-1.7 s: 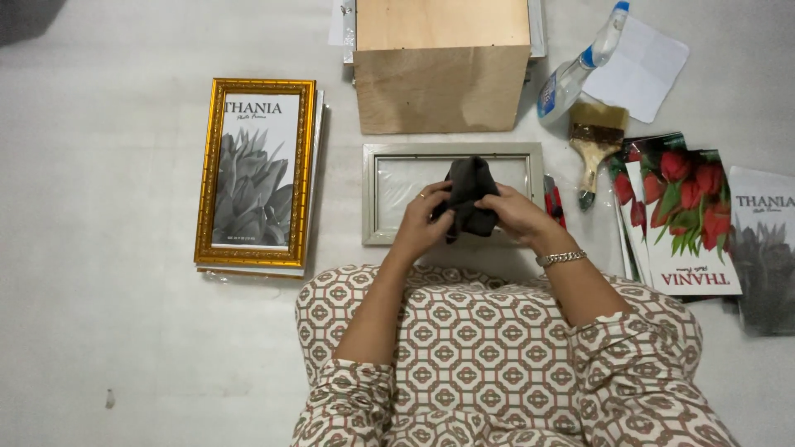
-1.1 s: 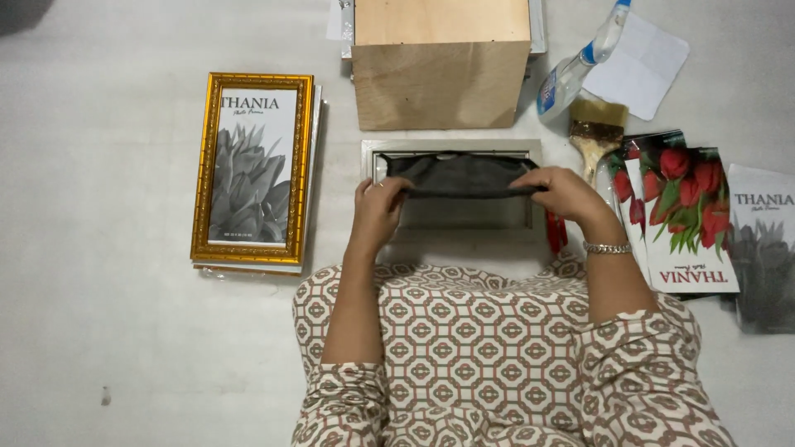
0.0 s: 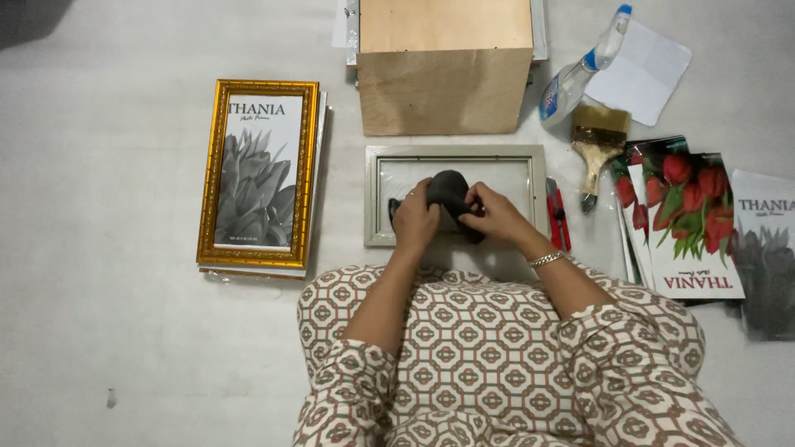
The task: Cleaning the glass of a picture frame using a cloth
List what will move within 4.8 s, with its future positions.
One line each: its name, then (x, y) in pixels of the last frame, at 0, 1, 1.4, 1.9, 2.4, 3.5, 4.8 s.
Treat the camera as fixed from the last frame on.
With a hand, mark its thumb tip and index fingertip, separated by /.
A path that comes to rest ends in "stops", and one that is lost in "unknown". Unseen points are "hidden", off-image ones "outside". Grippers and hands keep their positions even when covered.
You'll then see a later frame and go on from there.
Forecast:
black cloth: (451, 199) (463, 202) (450, 205) (430, 180) (408, 188) (432, 227) (502, 194)
left hand: (434, 206)/(430, 180) (397, 193)/(384, 183) (390, 192)/(378, 185) (383, 204)/(371, 191) stops
right hand: (463, 222)/(468, 203) (470, 225)/(453, 203) (455, 232)/(439, 199) (430, 203)/(420, 172) (411, 209)/(397, 191) (450, 245)/(418, 226) (515, 212)/(492, 186)

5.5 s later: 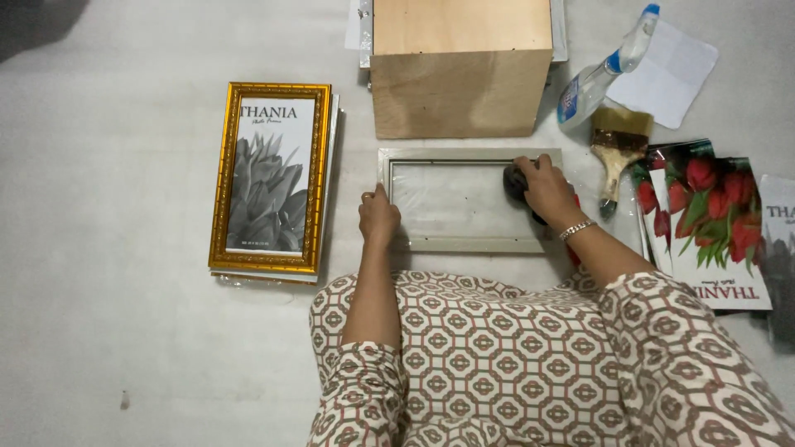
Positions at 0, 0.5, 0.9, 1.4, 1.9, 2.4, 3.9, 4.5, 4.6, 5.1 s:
black cloth: (520, 184) (517, 228) (516, 179) (491, 216) (407, 180) (460, 186) (506, 208) (465, 214) (504, 218) (414, 215)
right hand: (531, 191)/(520, 162) (531, 243)/(514, 224) (522, 182)/(513, 161) (506, 229)/(487, 208) (410, 199)/(398, 177) (474, 206)/(456, 186) (508, 215)/(501, 194) (476, 213)/(454, 205) (519, 217)/(494, 205) (420, 221)/(402, 214)

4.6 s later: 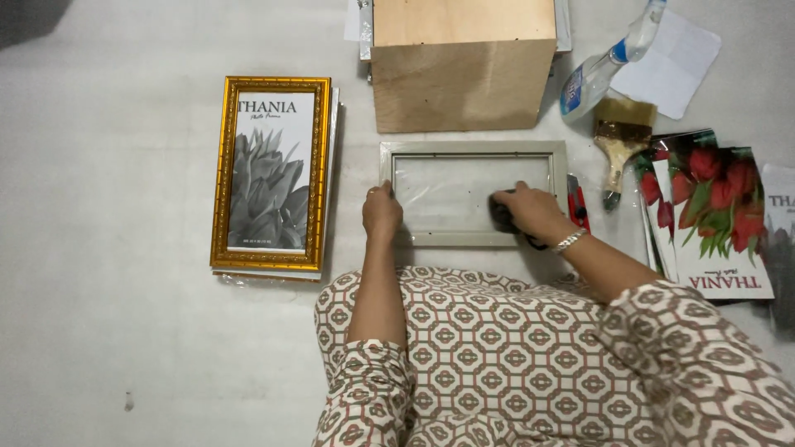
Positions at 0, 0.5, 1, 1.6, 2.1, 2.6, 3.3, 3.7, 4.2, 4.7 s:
black cloth: (504, 210) (414, 208) (526, 213) (415, 210) (541, 196) (410, 183) (524, 176) (454, 176) (424, 176) (526, 176)
left hand: (388, 199)/(389, 184) (393, 198)/(390, 184) (388, 189)/(389, 184) (394, 184)/(388, 184) (398, 190)/(387, 185) (390, 197)/(385, 186) stops
right hand: (519, 208)/(494, 197) (420, 213)/(402, 207) (544, 216)/(517, 211) (422, 208)/(407, 210) (563, 202)/(537, 196) (413, 200)/(400, 189) (529, 184)/(521, 164) (456, 188)/(445, 169) (429, 178)/(413, 165) (526, 181)/(529, 169)

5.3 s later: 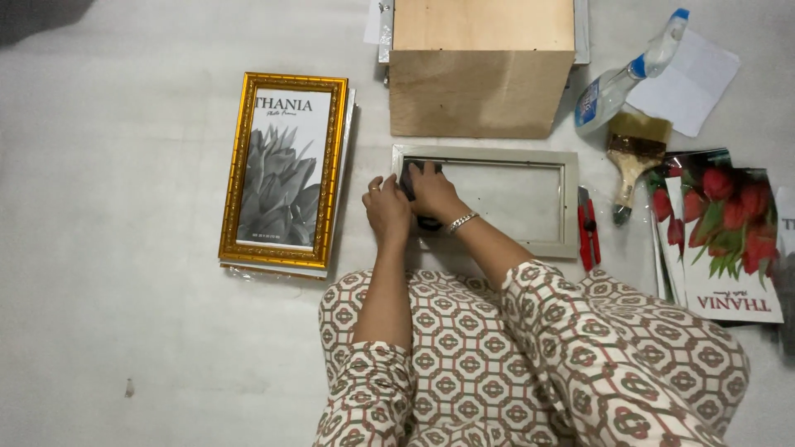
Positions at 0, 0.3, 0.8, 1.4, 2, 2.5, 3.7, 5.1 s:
black cloth: (417, 184) (416, 191) (418, 187) (531, 196) (416, 190) (520, 203) (484, 210) (441, 215)
left hand: (396, 192)/(395, 177) (424, 175)/(414, 181) (417, 187)/(414, 177) (541, 194)/(540, 186) (415, 191)/(415, 190) (518, 213)/(531, 196) (488, 209)/(494, 208) (440, 216)/(453, 210)
right hand: (414, 204)/(415, 166) (412, 220)/(421, 167) (567, 226)/(560, 176) (598, 182)/(595, 165) (564, 183)/(561, 171) (567, 181)/(564, 171) (560, 185)/(555, 176) (554, 185)/(550, 176)

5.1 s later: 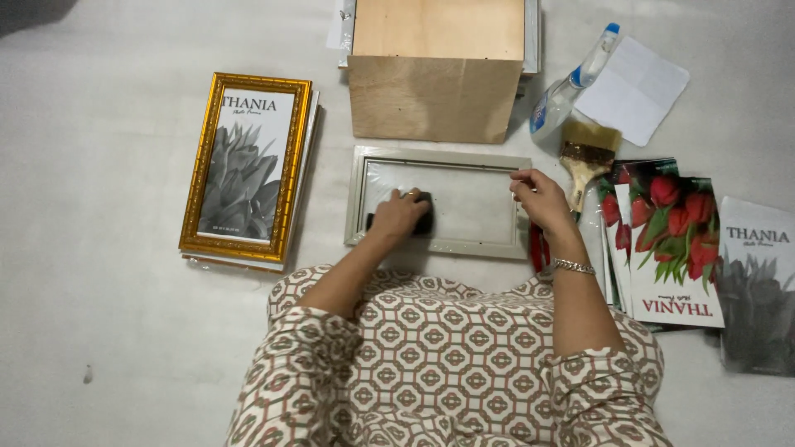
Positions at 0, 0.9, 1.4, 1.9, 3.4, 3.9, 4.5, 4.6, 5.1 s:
black cloth: (412, 214) (381, 188) (403, 179) (419, 221) (461, 223) (482, 200) (487, 176) (490, 182) (494, 187)
left hand: (412, 214)/(425, 209) (377, 190)/(384, 179) (405, 177)/(413, 169) (418, 223)/(428, 217) (459, 225)/(470, 218) (482, 201)/(488, 198) (485, 180)/(495, 171) (488, 186)/(498, 180) (496, 187)/(504, 184)
right hand: (515, 186)/(513, 178) (511, 188)/(508, 180) (510, 192)/(506, 181) (505, 193)/(502, 183) (621, 170)/(621, 178) (536, 176)/(535, 171) (525, 207)/(523, 190) stops

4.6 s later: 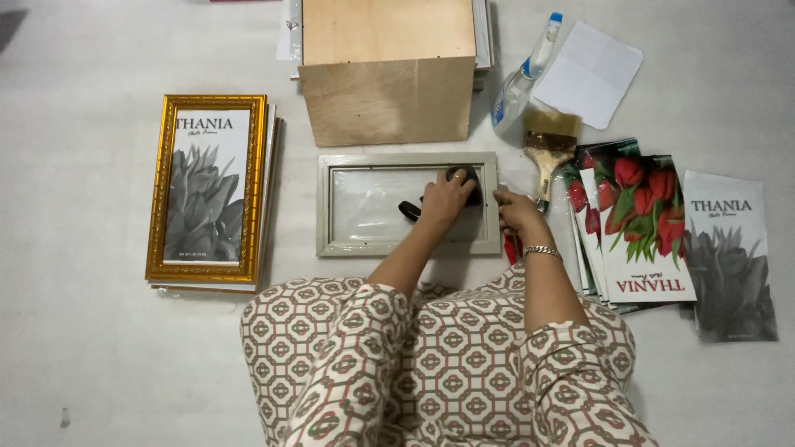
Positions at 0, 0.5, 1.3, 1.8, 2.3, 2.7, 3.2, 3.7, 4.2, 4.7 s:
black cloth: (461, 187) (466, 192) (465, 182) (445, 213) (422, 231) (410, 184) (385, 215) (367, 233) (367, 189) (354, 193)
left hand: (459, 192)/(469, 185) (468, 193)/(475, 188) (467, 182)/(473, 176) (440, 215)/(452, 209) (417, 235)/(425, 230) (405, 192)/(411, 181) (381, 223)/(388, 210) (359, 245)/(369, 226) (363, 188)/(367, 181) (356, 191)/(353, 189)

